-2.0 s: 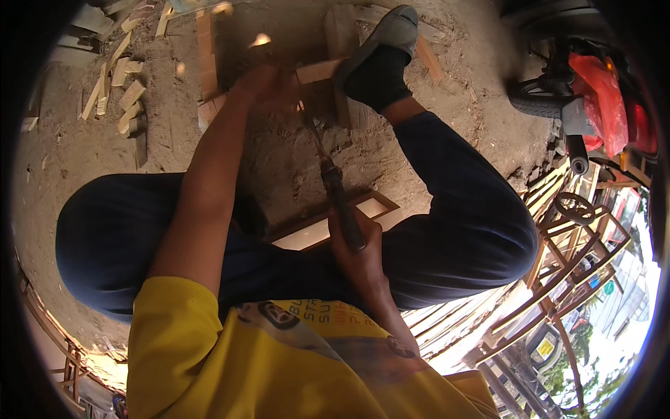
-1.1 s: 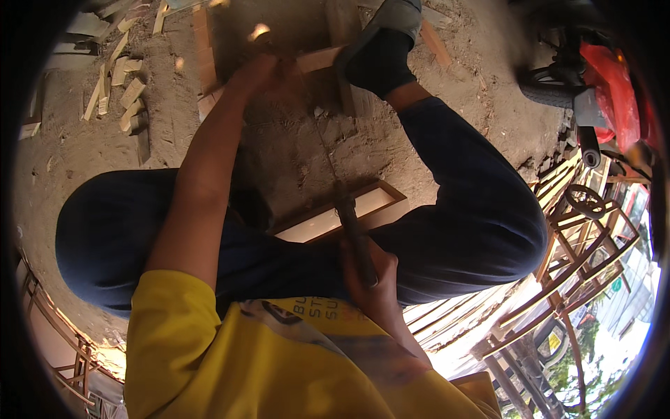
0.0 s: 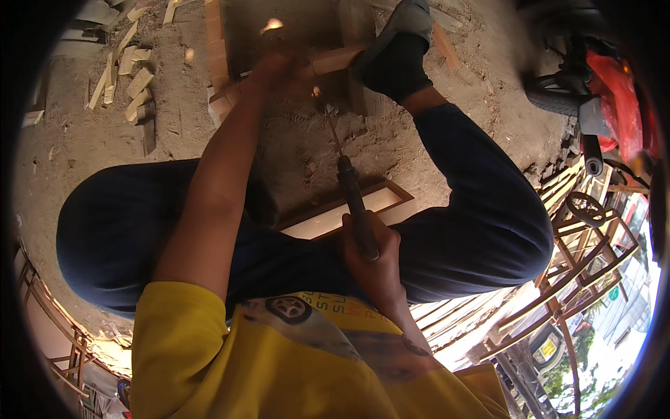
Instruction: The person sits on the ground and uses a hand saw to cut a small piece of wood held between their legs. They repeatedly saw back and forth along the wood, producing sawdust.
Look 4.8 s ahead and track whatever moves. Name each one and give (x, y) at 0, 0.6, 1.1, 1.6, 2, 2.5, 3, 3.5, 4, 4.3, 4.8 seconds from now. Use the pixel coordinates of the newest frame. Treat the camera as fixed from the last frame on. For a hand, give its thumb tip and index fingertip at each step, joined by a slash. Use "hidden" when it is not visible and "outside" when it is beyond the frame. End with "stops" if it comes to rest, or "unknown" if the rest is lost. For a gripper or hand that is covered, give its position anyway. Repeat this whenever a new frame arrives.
hand saw: (342, 159) (342, 167) (358, 198) (349, 166) (358, 187) (359, 184) (370, 187) (375, 182) (360, 175) (354, 160) (375, 202)
notched wooden strip: (304, 67) (307, 69) (306, 70) (302, 70) (311, 76) (306, 71) (318, 71) (313, 68) (315, 70) (304, 69) (304, 69)
left hand: (287, 70)/(288, 65) (296, 77)/(292, 67) (293, 79)/(289, 73) (292, 77)/(291, 72) (302, 85)/(300, 77) (299, 79)/(297, 74) (307, 77)/(304, 70) (298, 74)/(299, 69) (302, 74)/(302, 66) (296, 76)/(293, 68) (296, 79)/(294, 69)
right hand: (346, 223)/(347, 226) (347, 233)/(350, 240) (365, 262)/(366, 268) (357, 232)/(358, 235) (366, 245)/(368, 249) (370, 242)/(373, 242) (378, 253)/(380, 249) (386, 250)/(389, 252) (373, 244)/(376, 250) (369, 228)/(368, 224) (381, 263)/(386, 265)

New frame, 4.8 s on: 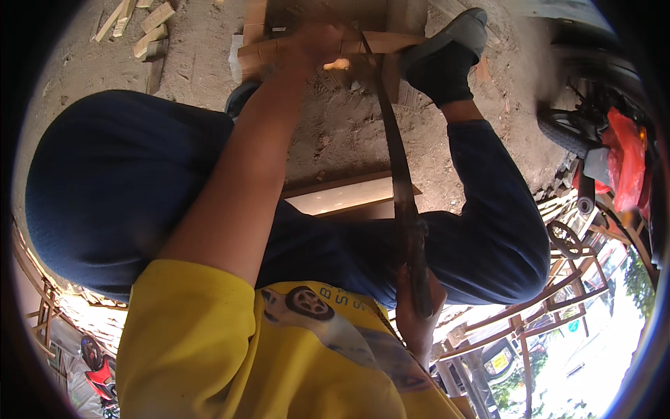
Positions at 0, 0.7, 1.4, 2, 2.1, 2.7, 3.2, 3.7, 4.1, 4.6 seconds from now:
hand saw: (403, 194) (433, 140) (399, 185) (386, 175) (395, 177) (389, 171) (380, 127) (379, 118) (376, 114) (383, 152)
left hand: (333, 49)/(333, 39) (337, 47)/(332, 34) (334, 41)/(328, 34) (326, 43)/(316, 32) (339, 46)/(329, 36) (331, 44)/(323, 33) (330, 46)/(322, 35) (330, 43)/(325, 35) (340, 46)/(327, 36) (338, 38)/(332, 34)
right hand: (399, 256)/(401, 258) (431, 212)/(430, 213) (398, 254)/(401, 255) (377, 246)/(383, 260) (385, 241)/(388, 254) (385, 237)/(384, 237) (376, 178)/(375, 183) (374, 174)/(374, 181) (374, 175)/(374, 179) (382, 197)/(380, 202)

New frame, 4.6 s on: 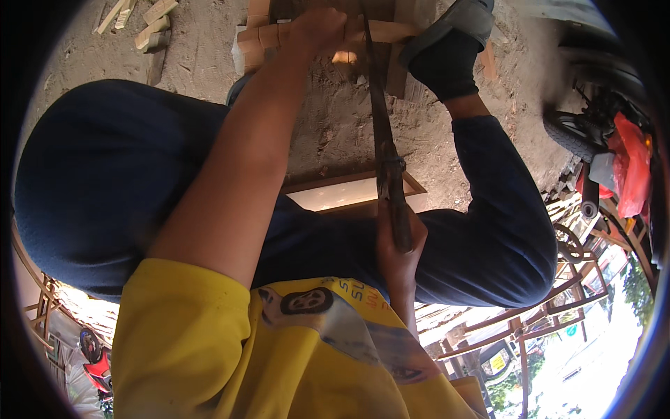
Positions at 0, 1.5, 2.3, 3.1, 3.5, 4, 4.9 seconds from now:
hand saw: (385, 147) (378, 132) (376, 143) (380, 77) (386, 92) (383, 98) (393, 151)
notched wooden strip: (347, 29) (342, 28) (333, 24) (336, 23) (329, 22) (330, 22) (345, 30)
left hand: (339, 29)/(333, 26) (331, 32)/(324, 25) (323, 34)/(313, 22) (325, 35)/(315, 23) (319, 32)/(317, 19) (322, 31)/(319, 19) (334, 35)/(328, 25)
right hand: (384, 193)/(382, 198) (371, 174)/(369, 180) (368, 206)/(370, 204) (365, 152)/(369, 143) (373, 163)/(373, 166) (377, 161)/(380, 174) (389, 201)/(388, 205)

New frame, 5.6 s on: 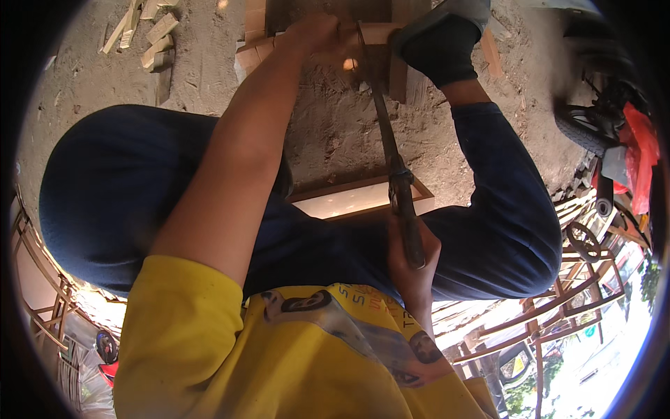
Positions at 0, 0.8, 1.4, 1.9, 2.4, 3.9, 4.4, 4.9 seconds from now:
hand saw: (394, 159) (382, 103) (372, 55) (365, 59) (392, 140) (377, 130) (389, 160) (379, 96)
notched wooden strip: (341, 34) (331, 26) (330, 27) (328, 29) stops
left hand: (329, 39)/(323, 30) (327, 38)/(318, 18) (321, 35)/(314, 28) (324, 37)/(313, 31) (325, 38)/(312, 26) (320, 33)/(312, 24) (319, 37)/(312, 22) (315, 35)/(309, 23)
right hand: (390, 209)/(392, 217) (383, 153)/(384, 167) (375, 108)/(376, 121) (367, 115)/(368, 129) (391, 188)/(392, 196) (381, 178)/(379, 172) (386, 204)/(388, 214) (378, 161)/(381, 172)

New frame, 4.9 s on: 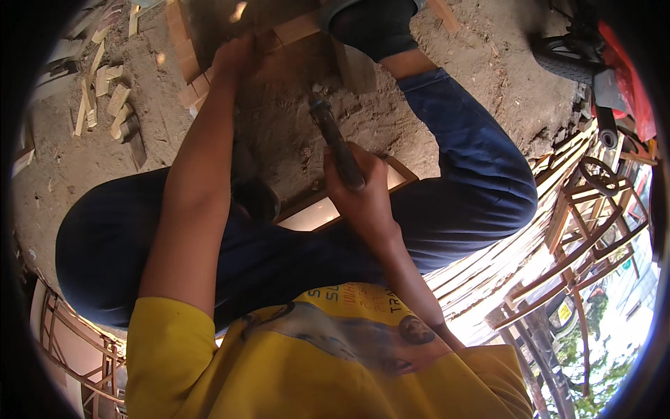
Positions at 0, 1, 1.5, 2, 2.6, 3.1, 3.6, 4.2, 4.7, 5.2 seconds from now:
hand saw: (317, 105) (339, 165) (321, 149) (313, 93) (343, 162) (317, 92) (312, 108) (322, 116) (299, 76) (330, 144)
notched wooden strip: (267, 43) (258, 42) (253, 44) (270, 41) (256, 42) (262, 43) (251, 42) (259, 42) stops
left hand: (261, 54)/(252, 44) (256, 52)/(242, 44) (250, 52)/(239, 49) (264, 55)/(251, 45) (256, 53)/(242, 48) (264, 53)/(250, 46) (257, 52)/(243, 45) (261, 49)/(246, 47) stops
right hand: (334, 171)/(341, 181) (347, 214)/(348, 202) (335, 200)/(339, 189) (323, 164)/(328, 150) (359, 217)/(361, 208) (331, 159)/(335, 145) (335, 184)/(338, 157) (337, 175)/(339, 164) (323, 151)/(326, 150) (345, 196)/(348, 188)

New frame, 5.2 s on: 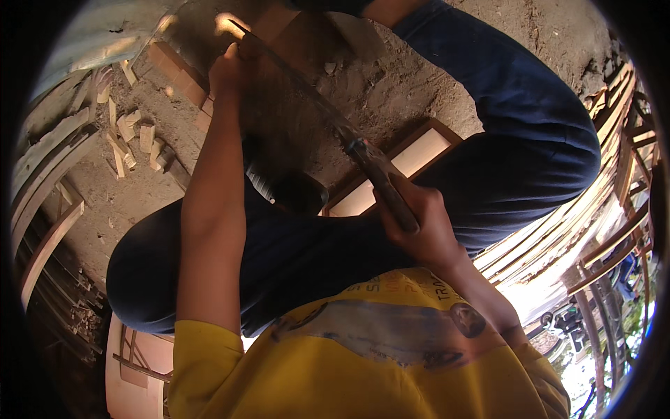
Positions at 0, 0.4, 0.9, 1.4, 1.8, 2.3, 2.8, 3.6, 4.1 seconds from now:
hand saw: (340, 131) (351, 128) (356, 139) (299, 70) (281, 63) (344, 77) (516, 120) (332, 157) (302, 118)
notched wooden strip: (251, 44) (253, 41) (252, 41) (265, 38) (261, 39) (258, 45) (256, 41) (265, 40) (266, 40)
left hand: (260, 57)/(242, 56) (265, 56)/(241, 55) (262, 56)/(240, 54) (268, 52)/(246, 52) (264, 49)/(244, 52) (275, 51)/(249, 44) (261, 45)/(249, 31) (271, 48)/(262, 32) (267, 49)/(266, 31)
right hand: (369, 184)/(371, 174) (380, 182)/(377, 167) (386, 199)/(390, 192) (343, 136)/(345, 131) (317, 119)/(323, 116) (377, 153)/(385, 152) (508, 289)/(501, 243) (382, 235)/(392, 229) (340, 172)/(351, 176)

